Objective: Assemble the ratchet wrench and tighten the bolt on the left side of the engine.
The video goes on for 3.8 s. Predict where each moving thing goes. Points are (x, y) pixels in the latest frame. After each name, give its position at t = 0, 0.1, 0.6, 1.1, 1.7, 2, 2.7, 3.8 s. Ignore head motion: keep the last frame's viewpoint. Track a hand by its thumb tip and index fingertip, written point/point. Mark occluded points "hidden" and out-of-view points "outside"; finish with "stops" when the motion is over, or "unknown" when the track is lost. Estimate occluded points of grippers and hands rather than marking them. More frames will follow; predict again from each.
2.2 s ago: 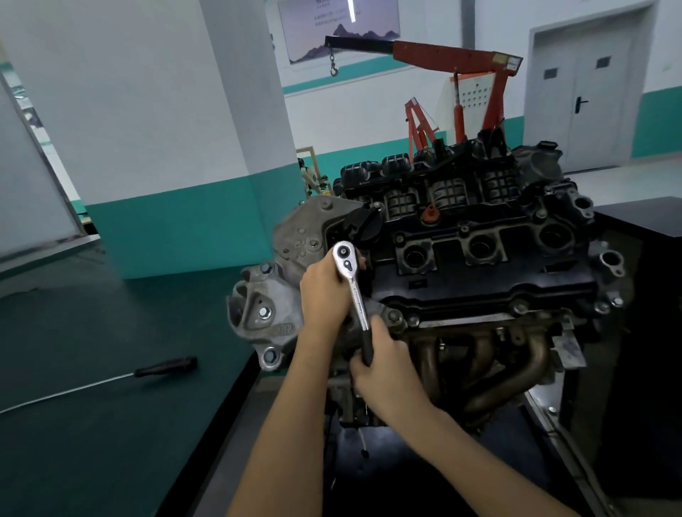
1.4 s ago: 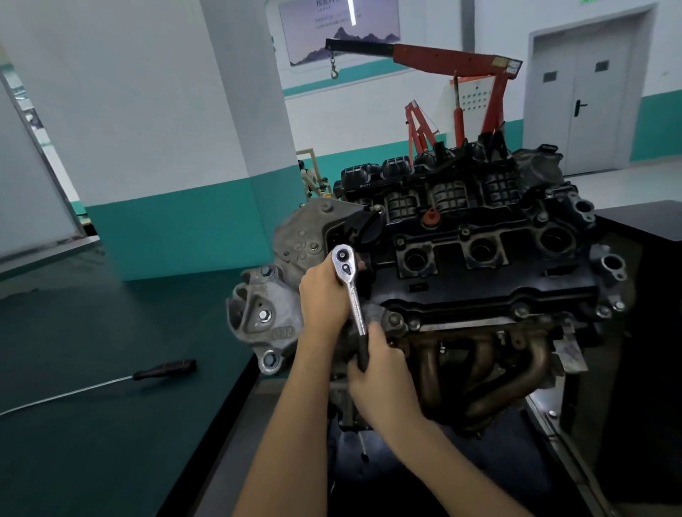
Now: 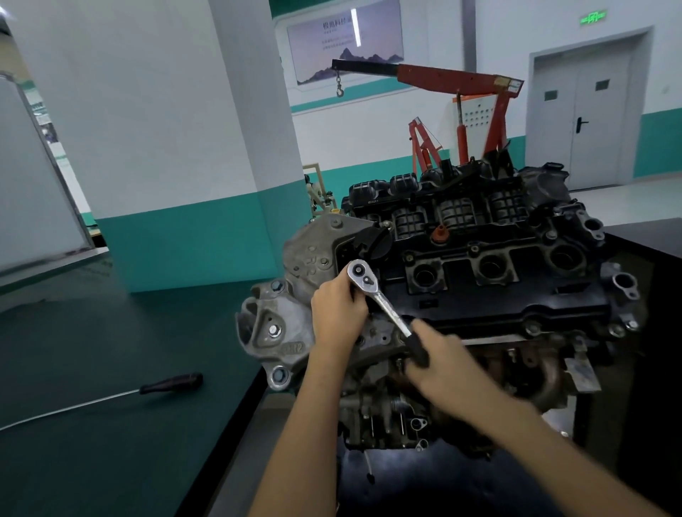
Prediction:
chrome ratchet wrench with black grip: (388, 309) (371, 319) (403, 282) (387, 307) (362, 322) (403, 286) (395, 299) (397, 288)
left hand: (355, 285)/(357, 288) (358, 282)/(362, 284) (357, 279)/(362, 276) (365, 285)/(377, 274) (362, 281)/(362, 290) (363, 281)/(368, 279) (362, 281)/(375, 272) (354, 281)/(353, 282)
right hand: (405, 364)/(405, 348) (371, 374)/(369, 357) (444, 298)/(433, 282) (408, 360)/(398, 342) (352, 374)/(354, 352) (444, 310)/(429, 290) (424, 345)/(410, 327) (436, 318)/(429, 307)

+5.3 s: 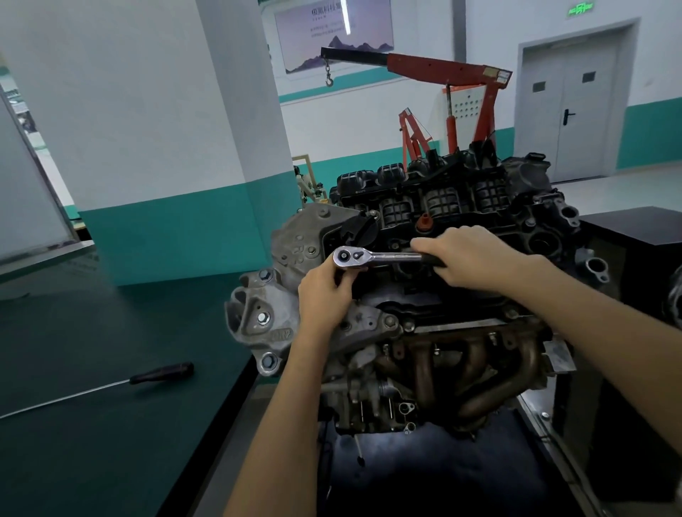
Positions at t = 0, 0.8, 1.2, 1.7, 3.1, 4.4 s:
chrome ratchet wrench with black grip: (389, 257) (388, 261) (355, 304) (385, 266) (380, 285) (347, 304)
left hand: (353, 263)/(353, 266) (350, 264)/(352, 270) (350, 264)/(352, 272) (344, 266)/(344, 268) (353, 269)/(362, 258) (341, 272)/(350, 274)
right hand: (431, 262)/(412, 246) (429, 269)/(410, 252) (356, 356)/(358, 336) (427, 279)/(416, 262) (408, 330)/(392, 311) (344, 357)/(347, 331)

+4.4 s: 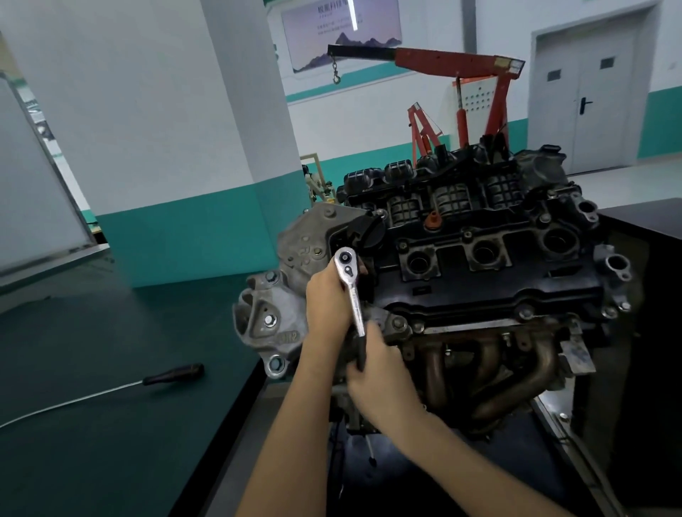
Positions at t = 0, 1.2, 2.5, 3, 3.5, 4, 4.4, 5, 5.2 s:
chrome ratchet wrench with black grip: (355, 306) (400, 265) (358, 309) (391, 280) (382, 294) (363, 305) (392, 270) (374, 296) (391, 266)
left hand: (348, 273)/(357, 275) (360, 264)/(359, 256) (351, 273)/(355, 277) (348, 271)/(350, 274) (356, 271)/(365, 265) (352, 269)/(354, 274) (351, 267)/(347, 274) (351, 268)/(349, 274) (354, 268)/(351, 263)
right hand: (353, 360)/(355, 334) (443, 287)/(424, 271) (355, 360)/(355, 330) (428, 310)/(418, 293) (407, 343)/(393, 320) (364, 360)/(364, 336) (435, 290)/(418, 270) (398, 348)/(387, 328) (434, 281)/(415, 261)

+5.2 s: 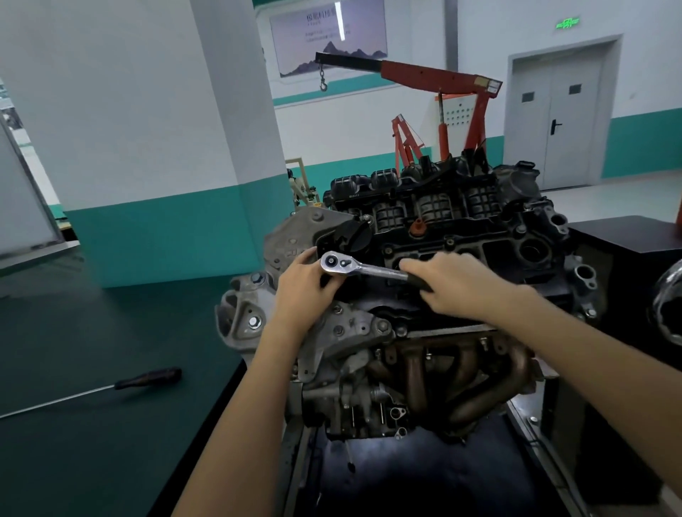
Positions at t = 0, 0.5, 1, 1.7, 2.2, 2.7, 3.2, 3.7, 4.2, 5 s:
chrome ratchet wrench with black grip: (376, 271) (344, 309) (368, 289) (371, 267) (354, 305) (360, 304) (382, 271) (341, 313) (375, 285) (374, 286)
left hand: (340, 272)/(337, 267) (343, 271)/(335, 280) (329, 274)/(335, 271) (340, 270)/(338, 268) (338, 279)/(344, 278) (334, 276)/(337, 282) (345, 270)/(347, 272) (344, 275)/(348, 279) (337, 272)/(335, 282) (338, 270)/(339, 277)
right hand: (418, 286)/(400, 266) (346, 363)/(343, 335) (394, 329)/(392, 313) (416, 278)/(401, 261) (367, 359)/(360, 337) (373, 358)/(371, 341) (423, 291)/(405, 274) (339, 366)/(340, 335) (406, 319)/(400, 301) (404, 322)/(397, 304)

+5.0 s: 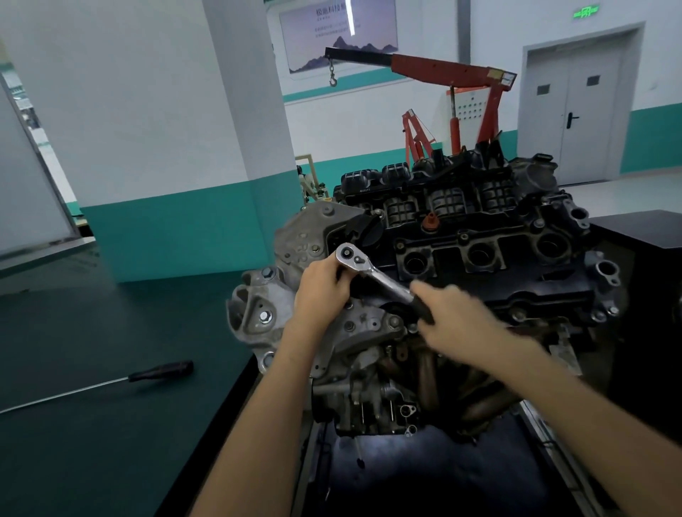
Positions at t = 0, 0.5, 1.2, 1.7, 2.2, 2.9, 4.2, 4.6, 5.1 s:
chrome ratchet wrench with black grip: (386, 280) (383, 285) (367, 299) (376, 290) (393, 272) (377, 293) (355, 304) (395, 269) (352, 306)
left hand: (349, 264)/(350, 272) (351, 267)/(366, 264) (346, 273)/(364, 266) (343, 268)/(352, 267) (354, 266)/(363, 256) (347, 271)/(364, 256) (351, 268)/(362, 267) (356, 265)/(365, 257) (351, 272)/(356, 272)
right hand: (416, 317)/(409, 299) (411, 332)/(398, 318) (377, 355)/(367, 333) (394, 343)/(396, 328) (432, 300)/(416, 275) (399, 343)/(390, 316) (352, 359)/(354, 332) (437, 293)/(418, 271) (348, 361)/(350, 328)

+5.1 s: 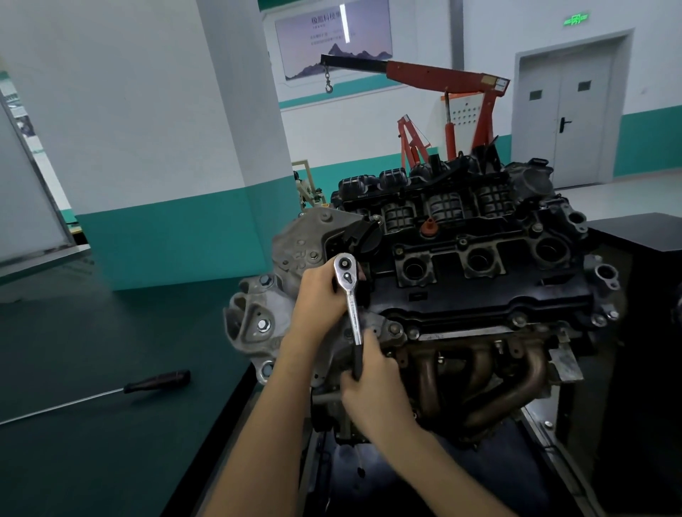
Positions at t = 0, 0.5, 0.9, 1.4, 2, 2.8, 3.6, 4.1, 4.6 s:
chrome ratchet wrench with black grip: (353, 313) (389, 285) (363, 310) (369, 304) (394, 277) (394, 274) (393, 280) (373, 306) (366, 309)
right hand: (349, 369)/(350, 336) (424, 320)/(414, 302) (368, 367)/(360, 337) (378, 362)/(378, 348) (436, 294)/(425, 281) (438, 294)/(425, 283) (433, 302)/(419, 282) (387, 362)/(378, 340) (368, 366)/(370, 350)

